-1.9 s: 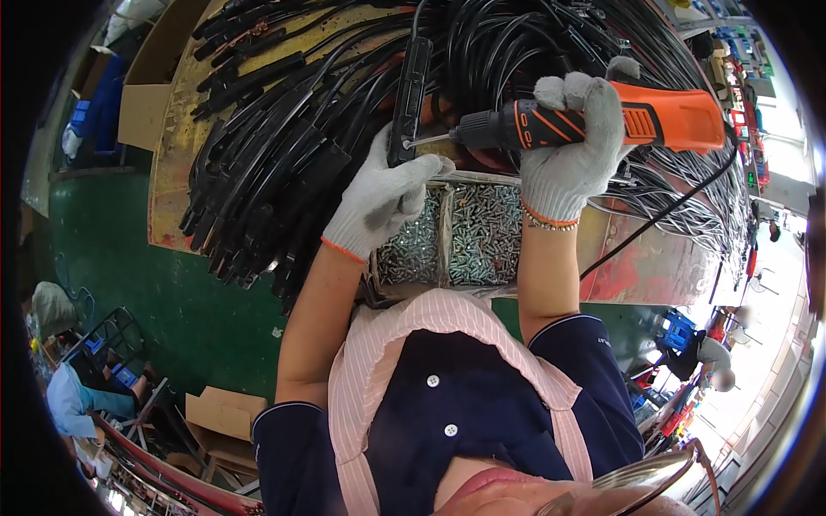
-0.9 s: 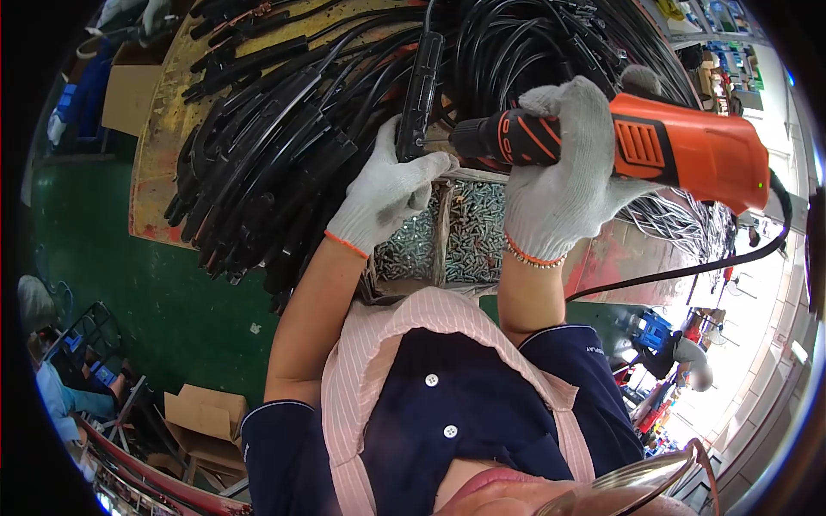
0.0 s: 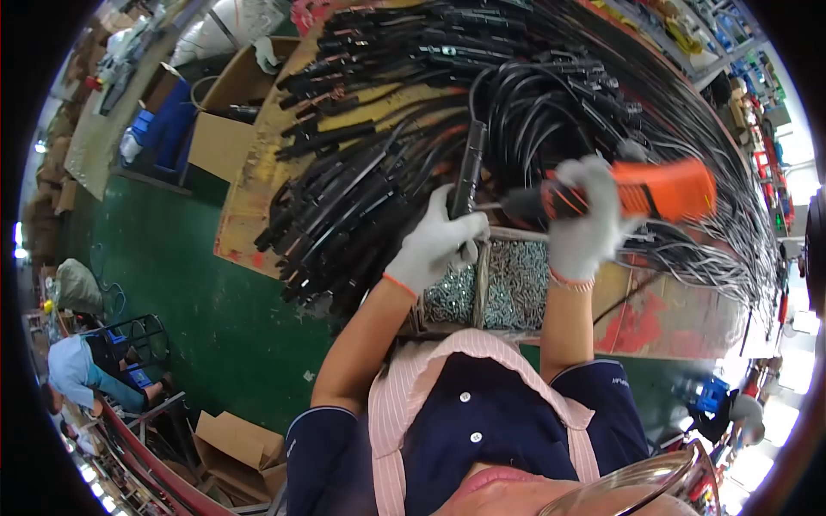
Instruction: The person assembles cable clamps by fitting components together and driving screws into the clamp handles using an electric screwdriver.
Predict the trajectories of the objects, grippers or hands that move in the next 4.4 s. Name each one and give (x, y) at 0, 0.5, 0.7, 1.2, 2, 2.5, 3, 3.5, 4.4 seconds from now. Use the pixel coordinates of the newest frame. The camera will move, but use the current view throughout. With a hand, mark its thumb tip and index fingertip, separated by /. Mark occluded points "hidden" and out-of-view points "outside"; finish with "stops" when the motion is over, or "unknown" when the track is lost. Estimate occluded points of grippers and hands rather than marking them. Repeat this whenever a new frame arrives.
orange and black electric screwdriver: (613, 195) (512, 255) stops
black cable clamp with cable: (467, 178) (376, 111) (384, 133) (398, 155) (392, 150) stops
left hand: (484, 223)/(461, 192) (364, 127)/(353, 108) (369, 145)/(363, 127) (379, 162)/(375, 150) (324, 115)/(332, 104) (318, 111)/(314, 102) (313, 119)/(319, 113) (299, 127)/(316, 112) (341, 108)/(348, 79)
right hand: (593, 170)/(619, 150) (516, 260)/(540, 212) (529, 185)/(540, 136) (470, 106)/(492, 111) (473, 96)/(471, 78) (487, 80)/(491, 61) (473, 77)/(474, 61) (464, 82)/(462, 69) (398, 144)/(381, 105)

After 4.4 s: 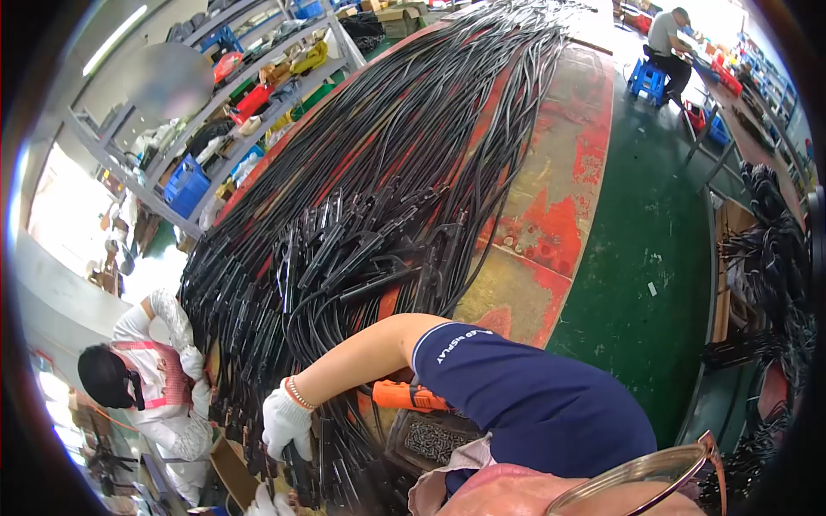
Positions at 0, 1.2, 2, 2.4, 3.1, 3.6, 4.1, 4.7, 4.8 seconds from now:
orange and black electric screwdriver: (419, 397) (419, 397) (421, 397) (439, 341) (404, 383) (409, 379) (443, 397) (459, 407) (467, 401)
black cable clamp with cable: hidden (366, 436) (371, 444) (366, 453) (371, 447) (372, 446) (393, 439) (400, 443) (401, 443)
left hand: (277, 493)/(260, 482) (343, 436)/(315, 433) (389, 440)/(383, 435) (395, 462)/(387, 449) (409, 457)/(392, 444) (408, 454)/(390, 443) (384, 464)/(413, 435) (392, 465)/(429, 438) (393, 465)/(429, 438)
right hand: (312, 461)/(285, 457) (299, 388)/(311, 395) (428, 415)/(411, 384) (434, 377)/(411, 351) (381, 415)/(358, 382) (385, 408)/(363, 377) (432, 404)/(404, 364) (447, 422)/(425, 384) (453, 416)/(433, 376)

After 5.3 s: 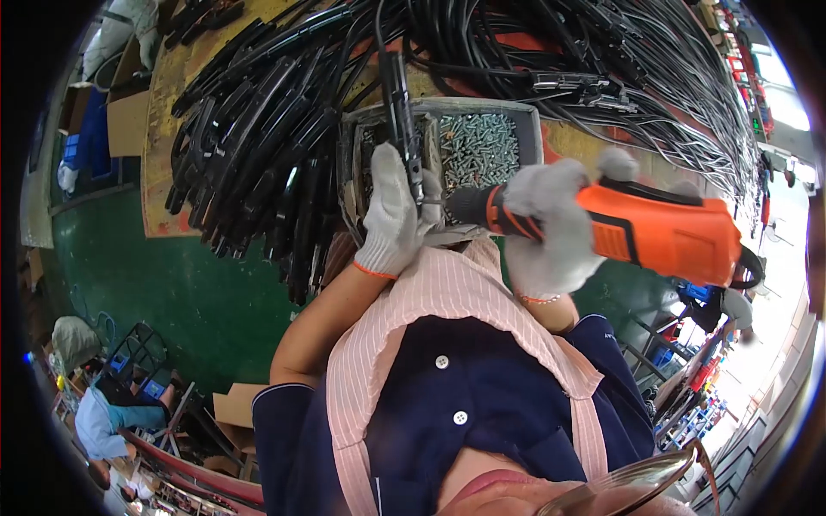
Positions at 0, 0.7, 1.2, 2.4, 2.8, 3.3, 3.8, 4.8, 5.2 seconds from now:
orange and black electric screwdriver: (600, 222) (598, 180) (613, 161) (671, 197) (606, 134) (597, 130) (622, 137) (627, 154) (624, 137)
left hand: (378, 148)/(430, 170) (371, 148)/(411, 162) (376, 142)/(412, 172) (373, 145)/(420, 189) (427, 158)/(416, 157) (430, 171)/(414, 152) (417, 155)/(414, 162) (438, 186)/(407, 142) (440, 187)/(404, 141)
right hand: (543, 180)/(582, 160) (517, 206)/(557, 120) (551, 181)/(575, 113) (643, 176)/(691, 139) (581, 107)/(623, 86) (565, 106)/(591, 86) (575, 110)/(615, 96) (635, 134)/(673, 106) (639, 118)/(654, 90)

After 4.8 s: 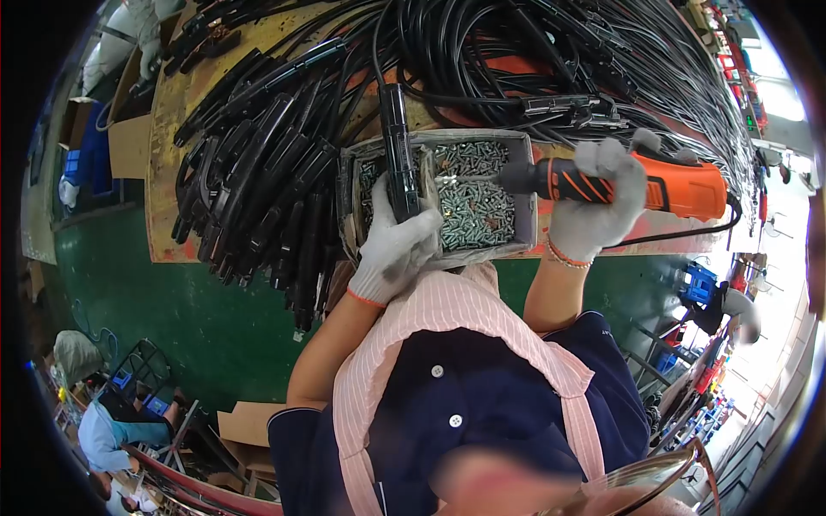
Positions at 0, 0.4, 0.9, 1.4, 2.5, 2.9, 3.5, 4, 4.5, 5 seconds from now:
orange and black electric screwdriver: (614, 182) (611, 166) (584, 180) (589, 199) (585, 179) (630, 207) (590, 184) (594, 173) stops
black cable clamp with cable: (400, 157) (400, 156) (399, 156) (399, 156) (402, 158) (400, 156) (383, 157) stops
left hand: (435, 217)/(404, 173) (436, 219)/(401, 172) (432, 217)/(405, 174) (432, 218)/(405, 174) (442, 214)/(403, 177) (443, 209)/(407, 173) (418, 213)/(381, 172) stops
right hand: (621, 163)/(659, 130) (625, 147)/(641, 116) (592, 173)/(613, 122) (586, 190)/(624, 136) (515, 161)/(563, 105) (640, 192)/(680, 147) (588, 162)/(601, 134) (561, 158)/(600, 124) (565, 165)/(593, 133) (557, 164)/(587, 131)

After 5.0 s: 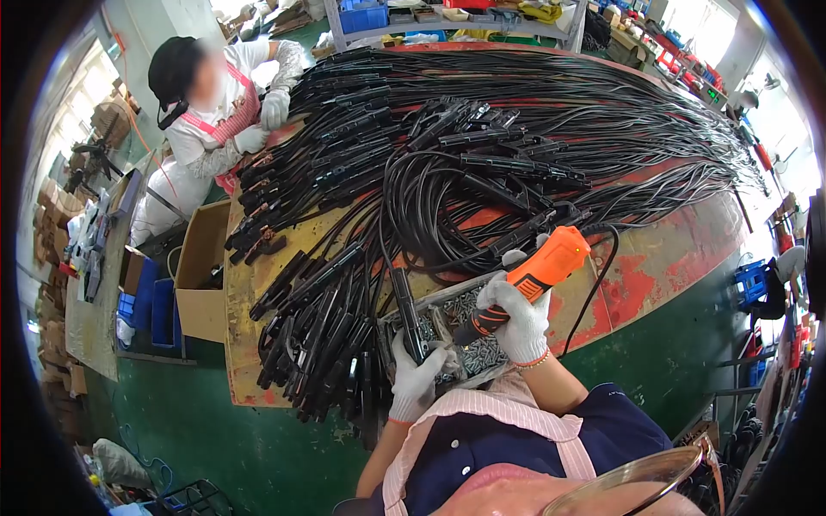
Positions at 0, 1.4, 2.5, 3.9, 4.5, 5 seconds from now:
orange and black electric screwdriver: (527, 284) (580, 271) (559, 263) (551, 273) (561, 265) (520, 287)
left hand: (441, 351)/(406, 327) (437, 353)/(422, 331) (452, 350)/(435, 333) (446, 349)/(422, 328) (456, 350)/(436, 329) (452, 347)/(426, 328)
right hand: (497, 288)/(515, 255) (565, 258)/(606, 221) (548, 248)/(580, 221) (533, 266)/(568, 233) (540, 261)/(536, 258) (520, 267)/(532, 238)

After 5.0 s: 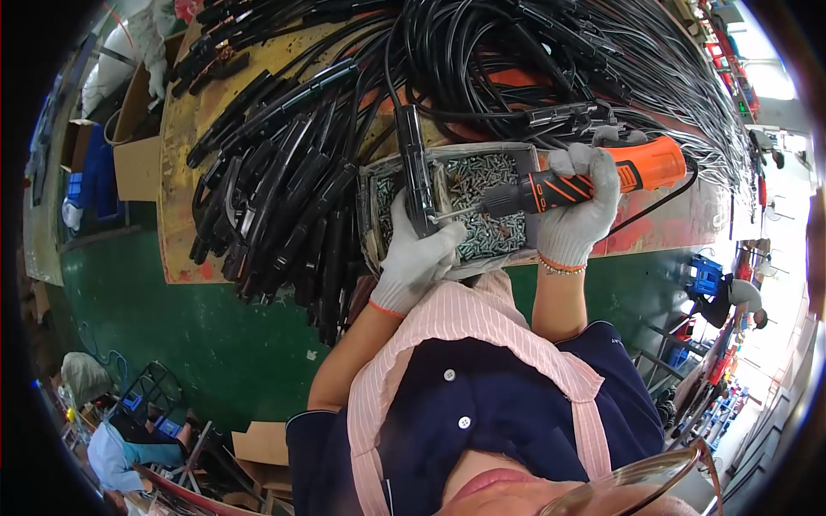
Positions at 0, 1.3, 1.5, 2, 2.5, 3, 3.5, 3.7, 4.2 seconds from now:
orange and black electric screwdriver: (587, 182) (570, 187) (588, 200) (656, 194) (559, 167) (535, 173) (529, 182) stops
black cable clamp with cable: (417, 174) (416, 176) (414, 177) (383, 160) hidden hidden hidden hidden hidden
left hand: (459, 226)/(422, 191) (455, 229)/(415, 196) (456, 227)/(418, 193) (409, 228)/(360, 171) (220, 149)/(221, 120) (236, 114)/(238, 87) (243, 111)/(244, 85) (245, 109)/(246, 84) (244, 103)/(244, 80)
right hand: (598, 158)/(614, 130) (520, 178)/(558, 133) (518, 193)/(558, 142) (651, 178)/(658, 152) (560, 177)/(580, 130) (532, 174)/(554, 138) (543, 199)/(557, 178) (536, 203)/(547, 181) (533, 201)/(534, 177)

